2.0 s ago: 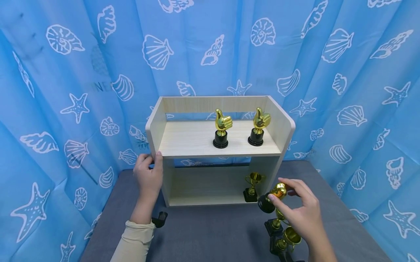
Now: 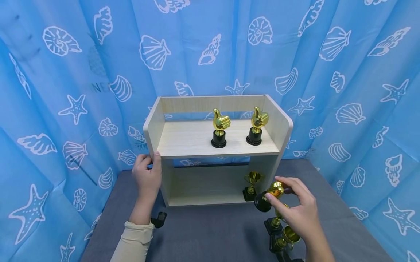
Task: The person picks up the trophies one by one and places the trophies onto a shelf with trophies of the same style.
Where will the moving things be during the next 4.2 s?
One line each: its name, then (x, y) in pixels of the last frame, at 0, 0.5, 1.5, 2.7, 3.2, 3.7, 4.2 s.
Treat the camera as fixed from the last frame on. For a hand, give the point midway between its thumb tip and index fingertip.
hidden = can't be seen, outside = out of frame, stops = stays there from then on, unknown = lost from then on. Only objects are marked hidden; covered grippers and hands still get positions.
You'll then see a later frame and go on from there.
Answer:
gold thumbs-up trophy with black base: (270, 196) (269, 196) (263, 194) (258, 193) (254, 192) (250, 192) (248, 192)
right hand: (274, 187) (274, 186) (268, 185) (263, 185) (259, 184) (255, 184) (252, 184)

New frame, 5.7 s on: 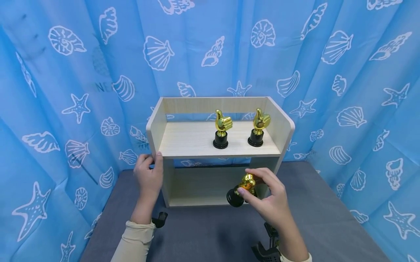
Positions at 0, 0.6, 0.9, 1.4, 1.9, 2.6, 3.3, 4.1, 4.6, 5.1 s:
gold thumbs-up trophy with black base: (242, 189) (239, 188) (238, 187) (235, 187) (233, 185) (231, 183) (228, 180) (224, 176) (221, 171) (219, 167)
right hand: (246, 181) (244, 179) (242, 179) (239, 178) (238, 177) (235, 175) (232, 171) (229, 167) (225, 162) (223, 157)

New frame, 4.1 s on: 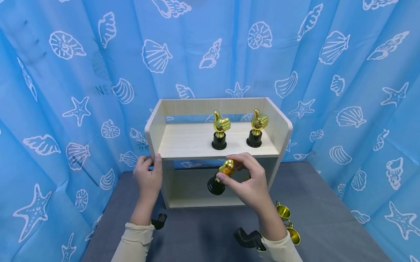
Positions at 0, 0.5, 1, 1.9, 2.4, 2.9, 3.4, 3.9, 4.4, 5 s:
gold thumbs-up trophy with black base: (222, 176) (218, 172) (217, 168) (207, 158) (202, 152) (201, 145) (199, 141) (196, 139) (193, 138) (190, 136)
right hand: (226, 167) (223, 163) (220, 158) (209, 148) (204, 142) (204, 135) (200, 131) (196, 130) (194, 129) (188, 128)

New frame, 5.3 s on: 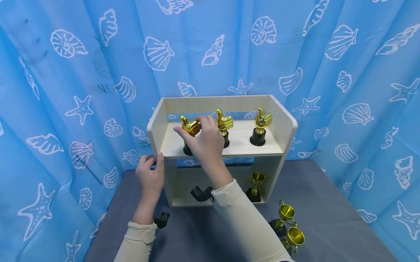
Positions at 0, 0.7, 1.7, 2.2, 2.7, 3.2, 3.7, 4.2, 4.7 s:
left hand: (165, 160) (165, 161) (165, 162) (165, 154) (166, 145) (167, 152) stops
right hand: (188, 126) (187, 124) (200, 127) (226, 152) (270, 165) (282, 175) (296, 189) (307, 209) (297, 212)

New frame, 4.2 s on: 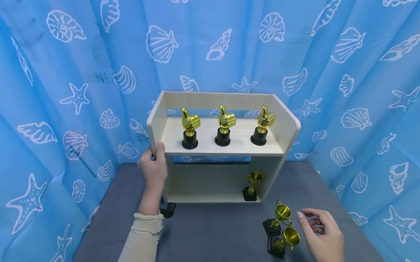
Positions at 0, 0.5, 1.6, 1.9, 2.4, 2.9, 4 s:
gold cup trophy with black base: (284, 242) (284, 242) (284, 242) (284, 242) (289, 241) (289, 241) (294, 242)
right hand: (304, 210) (295, 213) (287, 216) (288, 221) (289, 227) (292, 229) (297, 229)

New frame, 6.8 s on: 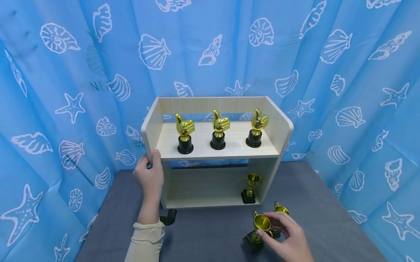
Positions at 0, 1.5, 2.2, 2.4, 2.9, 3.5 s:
gold cup trophy with black base: (258, 231) (250, 224) (249, 221) (249, 221) (248, 219) (245, 218)
right hand: (264, 221) (255, 214) (254, 211) (253, 210) (252, 209) (248, 208)

